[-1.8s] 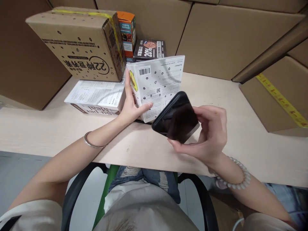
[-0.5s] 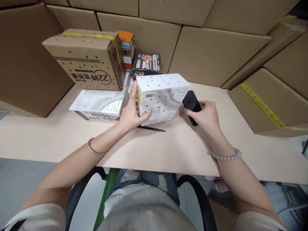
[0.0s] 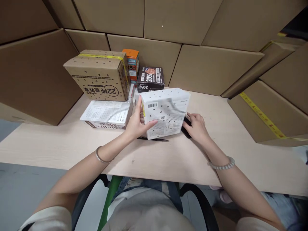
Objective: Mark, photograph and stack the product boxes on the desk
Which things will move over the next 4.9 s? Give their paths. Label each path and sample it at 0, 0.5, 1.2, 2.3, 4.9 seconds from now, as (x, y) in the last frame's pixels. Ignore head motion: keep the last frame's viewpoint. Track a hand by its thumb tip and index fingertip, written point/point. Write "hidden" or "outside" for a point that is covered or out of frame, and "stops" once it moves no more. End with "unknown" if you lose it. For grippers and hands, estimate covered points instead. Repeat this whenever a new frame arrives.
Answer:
white avocado Super Meal box: (165, 113) (176, 99) hidden (156, 66) (156, 66)
small brown carton with yellow tape: (100, 76) (100, 76) (100, 76) (98, 76) (192, 107)
left hand: (157, 122)/(142, 95) (144, 109)/(146, 94) (154, 120)/(154, 104) (156, 127)/(160, 118) (158, 141)/(154, 108)
right hand: (181, 120)/(184, 115) (191, 115)/(181, 114) unknown

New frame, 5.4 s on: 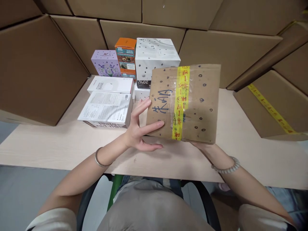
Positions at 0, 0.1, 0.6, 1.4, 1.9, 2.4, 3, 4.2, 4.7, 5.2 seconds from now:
black smartphone: hidden hidden hidden (195, 125) (195, 125) (195, 125) (195, 125) (217, 106) (213, 104) (206, 101)
small brown carton with yellow tape: (184, 104) (180, 105) (171, 101) (167, 102) (166, 100) (166, 101) (166, 102) (168, 103) (166, 101) (159, 99)
black pen: (158, 136) (159, 136) (164, 135) (262, 177) (216, 72) (245, 63) (159, 144) (163, 147) stops
left hand: (160, 149)/(161, 127) (163, 145)/(163, 130) (160, 133)/(162, 120) (157, 128)/(159, 113) (158, 126)/(161, 112) (159, 128)/(161, 115) (158, 128)/(161, 115) (165, 131)/(173, 121) (170, 128)/(175, 119) (169, 132)/(174, 121)
right hand: (201, 119)/(181, 118) (198, 118)/(180, 118) (181, 130)/(185, 131) (197, 131)/(199, 140) (172, 84)/(182, 101) (189, 95)/(190, 114) (160, 150)/(171, 147) (203, 116)/(221, 102) (198, 121)/(218, 98) (195, 127)/(209, 95)

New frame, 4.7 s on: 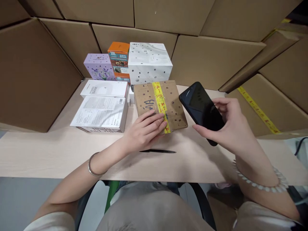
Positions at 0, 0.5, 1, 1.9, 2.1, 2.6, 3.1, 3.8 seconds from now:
black smartphone: (202, 112) (190, 111) (187, 113) hidden hidden (200, 117) (180, 136) (182, 140)
small brown carton with yellow tape: (160, 107) (152, 104) (147, 104) (145, 102) (145, 102) (156, 106) (156, 105) (202, 97)
left hand: (164, 133)/(168, 124) (163, 137)/(167, 127) (163, 137)/(166, 128) (163, 137)/(166, 126) (162, 137)/(166, 127) (158, 136)/(164, 125) (154, 135)/(160, 124) (196, 124)/(208, 115)
right hand: (191, 126)/(209, 103) (186, 133)/(198, 102) (184, 137)/(198, 101) (183, 138)/(200, 99) (184, 138)/(201, 100) (193, 123)/(204, 114) (172, 136)/(182, 128) (196, 122)/(211, 105)

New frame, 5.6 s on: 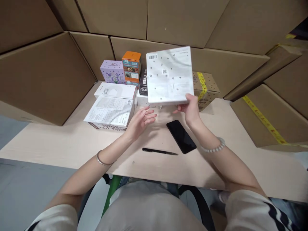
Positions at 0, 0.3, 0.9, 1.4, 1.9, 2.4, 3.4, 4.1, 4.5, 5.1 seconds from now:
white avocado Super Meal box: (169, 76) (168, 107) (170, 117) (175, 117) (167, 119) (167, 118) (158, 111) (161, 118) (176, 127) (165, 135)
black smartphone: (181, 136) (181, 136) (181, 136) (181, 136) (181, 140) (184, 131) (189, 139) stops
black pen: (160, 151) (160, 151) (160, 151) (160, 151) (160, 151) (160, 151) (194, 157) (206, 151) (247, 159) (206, 105)
left hand: (146, 110)/(150, 108) (153, 119)/(154, 109) (166, 149)/(157, 111) (160, 136)/(152, 105) (159, 133)/(148, 103) (156, 131)/(145, 105) (142, 127)/(139, 103) (175, 108)/(173, 86) (168, 119)/(161, 93) (166, 151)/(155, 123)
right hand: (186, 92)/(177, 94) (183, 128)/(178, 116) (173, 128)/(169, 118) (172, 129)/(173, 120) (171, 135)/(177, 122) (181, 133)/(183, 129) (180, 139)/(179, 143) (189, 130)/(182, 135) (228, 130)/(217, 127) (163, 109)/(174, 112)

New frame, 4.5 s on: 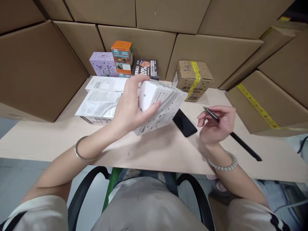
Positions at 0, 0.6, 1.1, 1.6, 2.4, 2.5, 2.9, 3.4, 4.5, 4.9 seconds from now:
white avocado Super Meal box: (160, 106) (154, 120) (146, 119) (142, 122) (143, 107) (145, 107) (147, 105) (151, 105) (140, 116) (144, 104)
black smartphone: (184, 123) (184, 123) (184, 123) (184, 123) (184, 123) (184, 123) (179, 119) (192, 105) (171, 95) (187, 118)
black pen: (232, 133) (194, 77) (186, 89) (180, 94) (163, 145) (159, 143) (145, 144) stops
left hand: (159, 106)/(150, 80) (159, 140)/(146, 111) (156, 133)/(147, 111) (156, 135)/(147, 112) (146, 124)/(138, 106) (147, 124)/(139, 107) (147, 128)/(136, 106) (147, 126)/(141, 110) (145, 126)/(139, 110) (146, 127)/(141, 107)
right hand: (219, 114)/(208, 112) (152, 95)/(165, 99) (146, 110)/(161, 107) (144, 114)/(159, 117) (172, 126)/(170, 132) (168, 128)/(167, 133) (176, 127)/(187, 115) (186, 117)/(199, 104) (170, 120)/(173, 82) (183, 127)/(189, 110)

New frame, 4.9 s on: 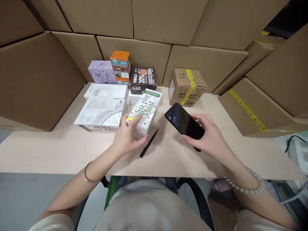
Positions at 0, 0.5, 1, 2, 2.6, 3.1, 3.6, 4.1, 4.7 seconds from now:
white avocado Super Meal box: (144, 112) (161, 107) (187, 94) (203, 71) (200, 68) (199, 67) (201, 70) stops
black smartphone: (185, 124) (173, 133) (174, 136) stops
dark brown 20% product box: (143, 80) (143, 80) (143, 80) (143, 80) (143, 80) (143, 80) (142, 79) (145, 86) (150, 103)
left hand: (146, 134)/(141, 115) (155, 130)/(160, 117) (179, 122)/(193, 122) (159, 136)/(162, 135) (158, 139)/(162, 139) (159, 140)/(162, 140) (159, 138)/(161, 138) (157, 134)/(161, 133) (141, 114)/(151, 114)
right hand: (181, 134)/(186, 117) (170, 140)/(175, 129) (220, 106)/(189, 110) (210, 66)/(191, 85) (203, 67)/(197, 80) (201, 67)/(191, 83) (148, 100)/(146, 81) (151, 101)/(148, 90) (157, 126)/(153, 118)

